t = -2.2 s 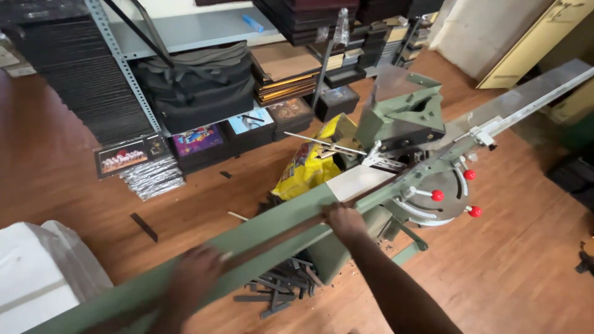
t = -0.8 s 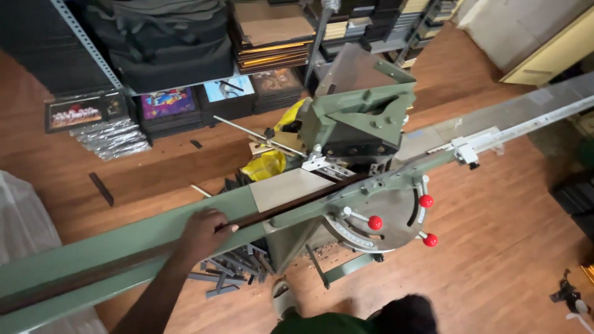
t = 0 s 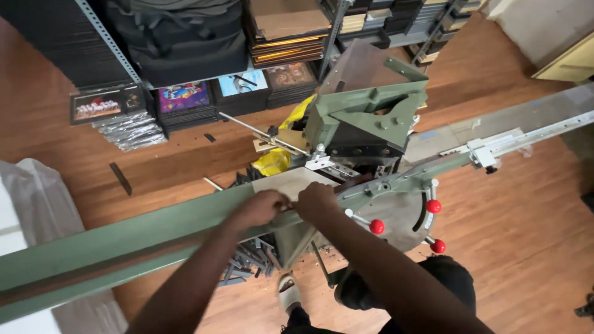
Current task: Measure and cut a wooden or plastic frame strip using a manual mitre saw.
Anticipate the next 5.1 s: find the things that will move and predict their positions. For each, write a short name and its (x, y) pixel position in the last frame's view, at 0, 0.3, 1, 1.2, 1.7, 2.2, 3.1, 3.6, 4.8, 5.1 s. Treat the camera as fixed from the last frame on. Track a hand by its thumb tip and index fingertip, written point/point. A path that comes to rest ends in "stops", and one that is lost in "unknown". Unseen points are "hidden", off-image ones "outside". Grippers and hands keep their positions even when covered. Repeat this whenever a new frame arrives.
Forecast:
long dark brown frame strip: (190, 241) (220, 233) (250, 221) (258, 217) (250, 206) (260, 210) (266, 207) (262, 209) (264, 212) (253, 217)
mitre cutter lever with red knob: (437, 246) (437, 246) (432, 255) (432, 255) (431, 259) (431, 258) (431, 254) (432, 252) (433, 245) (431, 242)
left hand: (278, 210)/(284, 207) (294, 199)/(298, 199) (304, 206)/(314, 195) (303, 207)/(315, 198) (275, 201)/(283, 194) (301, 203)/(312, 198) (308, 199)/(312, 192) (335, 188)/(337, 183) (310, 198)/(312, 193) (313, 202)/(314, 196)
right hand: (295, 207)/(306, 205) (302, 249)/(298, 230) (415, 252)/(426, 242) (413, 249)/(421, 244) (413, 252)/(415, 242) (410, 253)/(414, 246) (411, 251)/(418, 247) (412, 249)/(420, 247) (412, 241)/(419, 238) (434, 222)/(439, 213)

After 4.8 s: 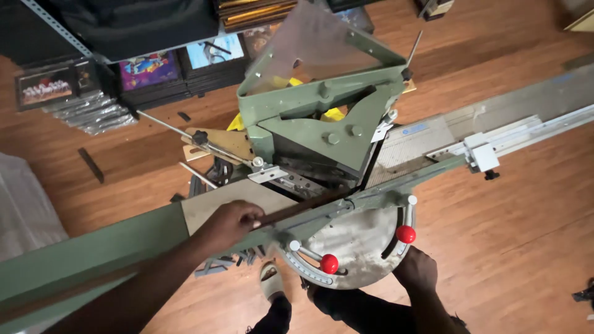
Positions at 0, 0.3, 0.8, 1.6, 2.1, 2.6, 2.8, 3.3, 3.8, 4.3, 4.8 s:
long dark brown frame strip: (195, 244) (181, 251) (184, 239) (167, 239) (181, 241) (198, 231) (194, 233) (183, 238) (172, 238) (170, 234) (181, 231)
mitre cutter lever with red knob: (413, 267) (408, 267) (408, 267) (408, 267) (415, 261) (419, 247) (419, 244) (420, 249) (421, 241) (417, 245) (426, 221)
left hand: (257, 221)/(260, 213) (259, 227)/(262, 218) (255, 216)/(260, 211) (257, 212)/(268, 206) (244, 218)/(255, 211) (244, 217)/(255, 209) (242, 217)/(252, 210) (243, 217)/(253, 209) (241, 216)/(250, 211) stops
right hand: (390, 256)/(400, 252) (417, 239)/(424, 227) (366, 152)/(362, 148) (418, 232)/(428, 218) (394, 251)/(405, 250) (401, 243)/(407, 242) (401, 241)/(406, 240) (399, 241)/(405, 240) (403, 239)/(410, 237) (402, 239)/(407, 239) (405, 222)/(414, 220)

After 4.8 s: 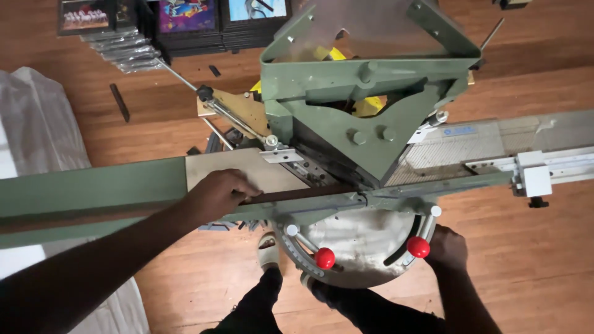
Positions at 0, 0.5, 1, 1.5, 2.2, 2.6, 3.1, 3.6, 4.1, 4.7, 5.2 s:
long dark brown frame strip: (181, 206) (176, 208) (183, 208) (177, 201) (172, 216) (189, 215) (202, 204) (248, 201) (259, 200) (274, 205) (289, 203)
mitre cutter lever with red knob: (444, 248) (436, 258) (444, 246) (438, 241) (409, 296) (412, 297) (415, 299) (419, 299) (420, 301) (414, 295) (413, 293)
left hand: (246, 197)/(258, 195) (244, 198)/(258, 196) (244, 198)/(257, 195) (243, 194)/(256, 189) (266, 205)/(283, 198) (286, 197)/(295, 191) (171, 207)/(177, 195) (300, 196)/(296, 191) (249, 198)/(252, 196) (253, 208)/(259, 203) (259, 205)/(272, 201)
right hand: (420, 240)/(430, 240) (414, 245)/(423, 246) (421, 239)/(430, 236) (420, 234)/(426, 232) (395, 269)/(405, 266) (402, 271)/(407, 269) (402, 275)/(408, 273) (408, 273)/(411, 272) (407, 273)/(410, 274) (395, 269)/(406, 269) (394, 271)/(403, 273)

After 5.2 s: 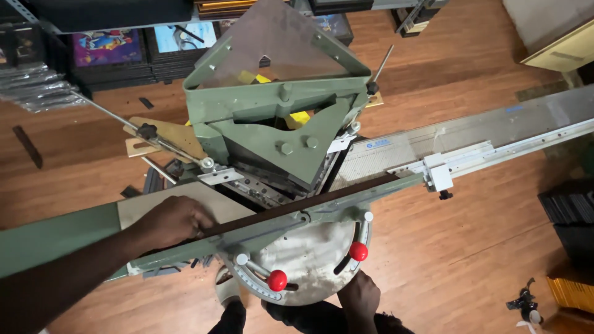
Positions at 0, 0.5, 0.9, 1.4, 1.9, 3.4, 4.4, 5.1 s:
long dark brown frame strip: (227, 226) (209, 231) (184, 239) (177, 236) (179, 234) (169, 240) (136, 251) (143, 261)
short mitred frame piece: hidden hidden hidden hidden hidden hidden (457, 191) (295, 268)
mitre cutter lever with red knob: (358, 292) (362, 281) (364, 271) (357, 278) (372, 258) (361, 289) (358, 313) (358, 313)
left hand: (196, 233)/(210, 227) (205, 231)/(211, 224) (203, 229)/(212, 226) (206, 223)/(207, 223) (205, 218)/(206, 218) (202, 224)/(203, 224) (213, 235)/(215, 227) (139, 258)/(150, 249)
right hand: (341, 276)/(349, 276) (346, 270)/(355, 269) (351, 261)/(357, 260) (344, 266)/(350, 267) (356, 252)/(363, 249) (347, 268)/(356, 265) (413, 222)/(424, 212) (288, 290)/(280, 298)

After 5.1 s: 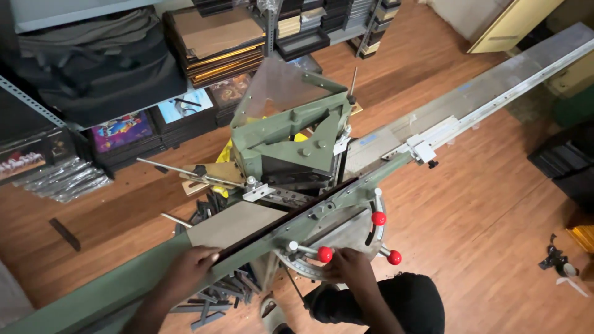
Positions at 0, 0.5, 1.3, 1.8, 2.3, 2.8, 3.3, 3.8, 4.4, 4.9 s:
long dark brown frame strip: (223, 255) (243, 239) (235, 247) (235, 248) (237, 246) (226, 254) (188, 276) (222, 249) (220, 253) (241, 239)
short mitred frame piece: hidden hidden hidden hidden hidden hidden (366, 172) (395, 157) (346, 233) (342, 229)
mitre cutter lever with red knob: (394, 257) (394, 257) (396, 238) (396, 246) (398, 218) (395, 240) (402, 254) stops
left hand: (221, 251)/(225, 246) (262, 230)/(269, 224) (260, 231)/(265, 230) (261, 229)/(266, 228) (258, 231)/(265, 228) (260, 234)/(264, 231) (257, 235)/(259, 232) (256, 232)/(263, 227) (245, 238)/(247, 232) (268, 225)/(274, 219)
right hand: (335, 250)/(330, 260) (353, 259)/(350, 259) (378, 237)/(385, 236) (373, 243)/(382, 240) (383, 222)/(388, 221) (375, 238)/(383, 236) (411, 183)/(402, 166) (417, 159)/(419, 154) (333, 254)/(327, 261) (354, 255)/(351, 261)

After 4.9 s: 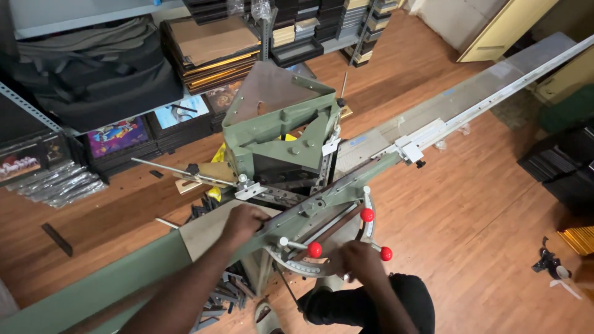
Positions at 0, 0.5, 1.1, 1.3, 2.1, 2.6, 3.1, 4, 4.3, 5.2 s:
long dark brown frame strip: (232, 239) (227, 243) (227, 241) (227, 243) (221, 241) (224, 240) (216, 241) (158, 281) (147, 282) (206, 254)
short mitred frame piece: hidden hidden hidden hidden hidden hidden hidden (352, 165) (361, 164) (346, 235)
mitre cutter lever with red knob: (385, 253) (387, 245) (390, 236) (388, 245) (389, 230) (388, 207) (389, 215) (384, 263) stops
left hand: (259, 225)/(265, 219) (260, 221)/(264, 216) (257, 223)/(261, 223) (258, 220)/(260, 220) (257, 215)/(260, 214) (256, 219)/(259, 218) (255, 219)/(260, 217) (252, 224)/(262, 217) (254, 223)/(259, 217) (251, 230)/(251, 223)
right hand: (343, 253)/(340, 259) (371, 238)/(376, 236) (373, 234)/(378, 232) (375, 234)/(378, 236) (371, 222)/(376, 223) (372, 213)/(375, 208) (371, 221)/(374, 218) (376, 154)/(366, 143) (375, 155)/(366, 152) (344, 241)/(344, 261)

